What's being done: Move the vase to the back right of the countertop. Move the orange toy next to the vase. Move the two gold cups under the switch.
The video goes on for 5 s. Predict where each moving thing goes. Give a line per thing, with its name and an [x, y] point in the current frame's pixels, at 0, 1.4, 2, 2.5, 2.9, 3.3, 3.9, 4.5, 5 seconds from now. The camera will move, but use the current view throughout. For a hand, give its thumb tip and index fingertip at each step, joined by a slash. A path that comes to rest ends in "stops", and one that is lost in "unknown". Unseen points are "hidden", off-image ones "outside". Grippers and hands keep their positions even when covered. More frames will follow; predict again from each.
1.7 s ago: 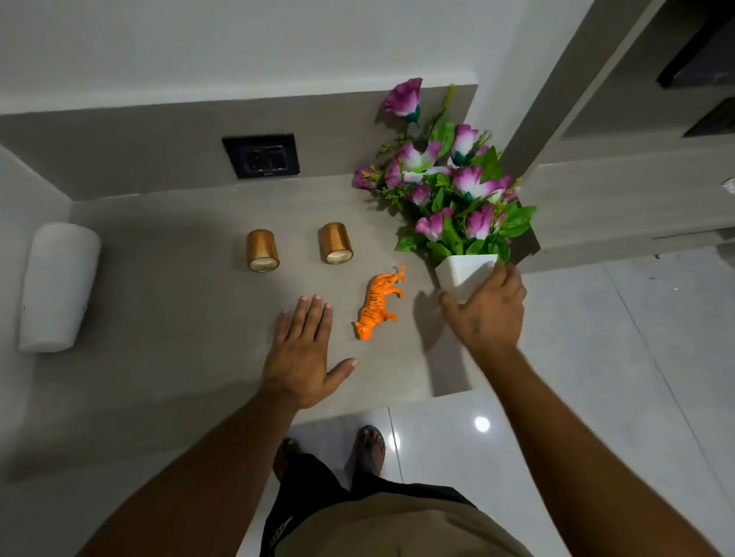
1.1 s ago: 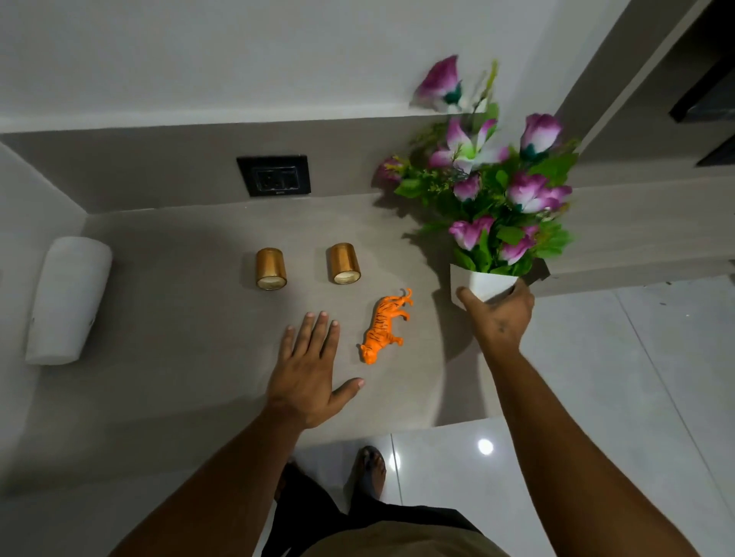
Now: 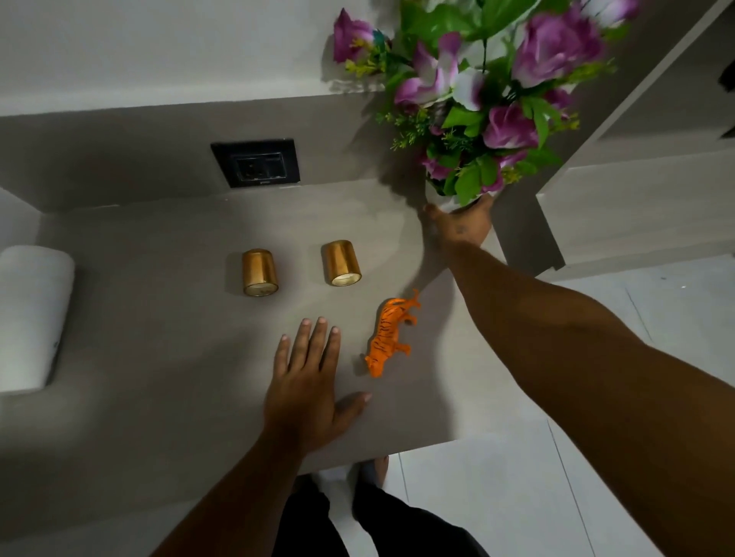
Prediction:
orange toy tiger: [388, 334] [386, 336] [396, 308] [400, 278] [405, 238] [401, 224] stops
gold candle cup: [260, 272] [260, 272] [260, 272] [260, 272] [260, 272] [260, 272] [260, 272] [259, 267] [227, 227]
gold candle cup: [341, 262] [341, 262] [341, 262] [341, 262] [341, 262] [341, 262] [341, 262] [333, 257] [310, 221]
left hand: [366, 391]/[332, 330] [365, 388]/[332, 331] [366, 389]/[332, 329] [365, 388]/[331, 328] [364, 388]/[333, 329] [363, 386]/[333, 328] [301, 401]/[252, 364] [287, 290]/[249, 266] [244, 236]/[223, 220]
right hand: [427, 201]/[465, 197] [386, 353]/[396, 323] [380, 342]/[398, 339] [402, 313]/[405, 309] [401, 251]/[407, 254] [399, 260]/[400, 266] [334, 377]/[363, 334] [321, 277]/[343, 253] [290, 231]/[315, 211]

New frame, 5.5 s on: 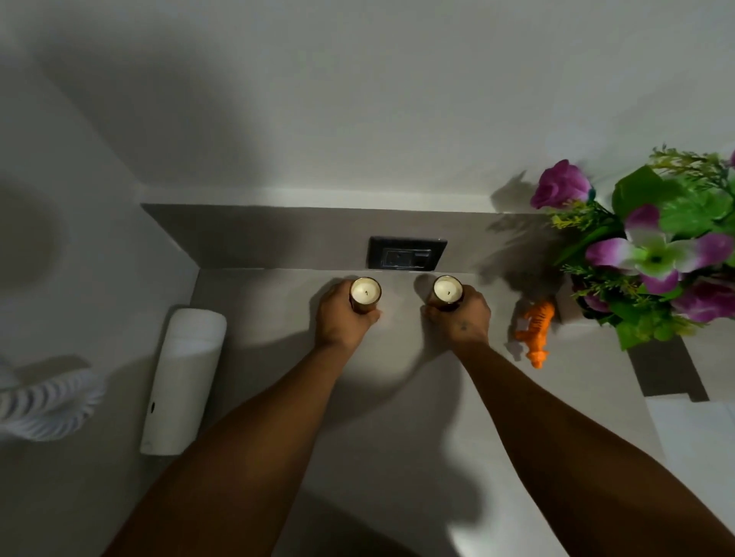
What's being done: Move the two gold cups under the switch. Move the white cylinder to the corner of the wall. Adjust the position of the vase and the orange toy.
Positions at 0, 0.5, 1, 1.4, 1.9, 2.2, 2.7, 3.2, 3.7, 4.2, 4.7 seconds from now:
white cylinder: [184, 380] [184, 380] [184, 380] [184, 380] [198, 349] [217, 289] [216, 254] [204, 243] [194, 244] [202, 265] [202, 265]
left hand: [383, 317]/[360, 289] [382, 316]/[352, 286] [356, 436]/[330, 385] [257, 450]/[216, 391] [208, 422]/[199, 371] [221, 315]/[195, 259] [206, 272]/[190, 240] [199, 257]/[181, 230] [193, 263]/[164, 224] [426, 425]/[392, 362] [431, 425]/[399, 363]
right hand: [425, 308]/[447, 294] [423, 314]/[437, 308] [372, 441]/[398, 390] [373, 444]/[397, 391] [374, 445]/[398, 393] [375, 447]/[397, 394] [373, 444]/[396, 389] [372, 445]/[394, 391] [373, 442]/[393, 396] [482, 413]/[511, 382] [531, 380]/[578, 357]

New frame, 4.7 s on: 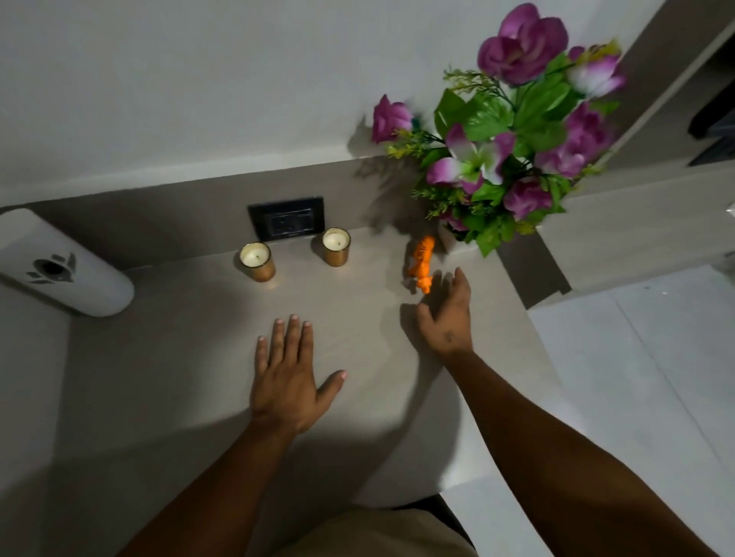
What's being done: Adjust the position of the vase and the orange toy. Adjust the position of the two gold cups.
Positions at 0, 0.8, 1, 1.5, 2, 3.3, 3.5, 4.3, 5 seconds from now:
left hand: [341, 369]/[304, 324] [338, 367]/[303, 321] [338, 366]/[303, 321] [337, 367]/[303, 322] [336, 368]/[303, 322] [330, 365]/[299, 321] [307, 354]/[275, 314] [277, 275]/[238, 255] [273, 275]/[233, 253]
right hand: [420, 306]/[457, 278] [440, 245]/[482, 235] [443, 247]/[481, 238] [445, 247]/[485, 236] [442, 278]/[476, 257] [343, 335]/[368, 291] [320, 351]/[343, 313] [315, 259]/[349, 238] [318, 260]/[349, 238]

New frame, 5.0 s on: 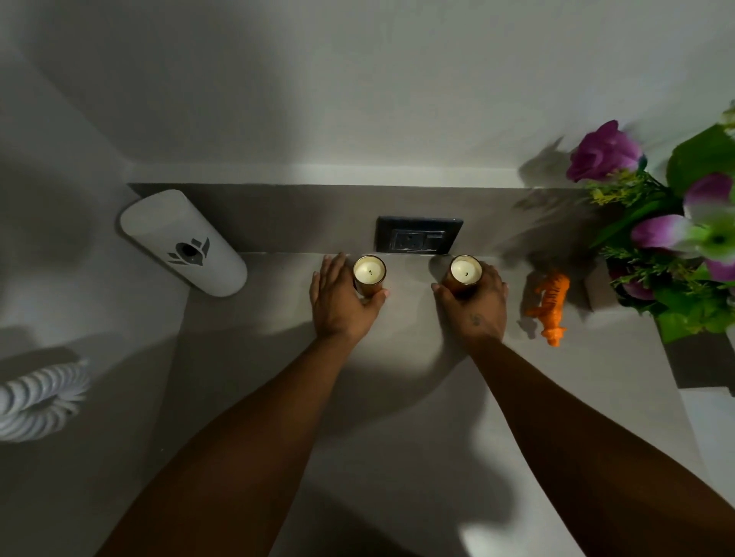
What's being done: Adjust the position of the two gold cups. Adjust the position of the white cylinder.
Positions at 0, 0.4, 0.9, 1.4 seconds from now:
white cylinder: [186, 245] [186, 245] [186, 245] [179, 230]
left hand: [384, 289]/[348, 256] [372, 342]/[333, 300] [357, 367]/[302, 319] [203, 250]/[175, 198]
right hand: [435, 283]/[474, 264] [393, 384]/[433, 340] [375, 425]/[411, 368] [374, 425]/[410, 365]

